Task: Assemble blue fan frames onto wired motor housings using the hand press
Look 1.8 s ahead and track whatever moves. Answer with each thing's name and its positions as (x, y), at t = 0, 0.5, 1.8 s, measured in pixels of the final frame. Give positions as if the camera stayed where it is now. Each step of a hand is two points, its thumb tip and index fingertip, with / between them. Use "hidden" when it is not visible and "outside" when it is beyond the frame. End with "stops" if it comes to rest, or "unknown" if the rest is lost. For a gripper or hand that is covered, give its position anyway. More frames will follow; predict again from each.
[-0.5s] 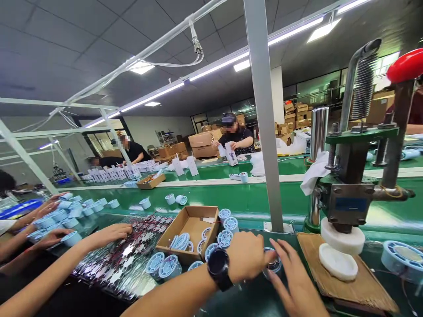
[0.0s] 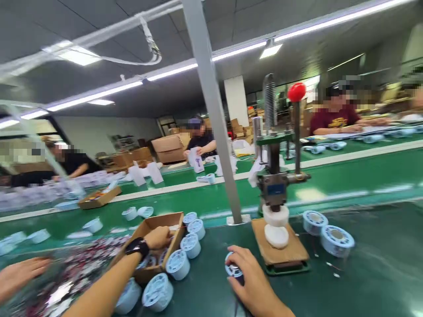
blue wired motor housing: (235, 267) (255, 276) (265, 288)
round blue fan frame: hidden (220, 274) (265, 281)
right hand: (236, 283)/(226, 271) (262, 304)/(246, 270) (277, 306)/(266, 259)

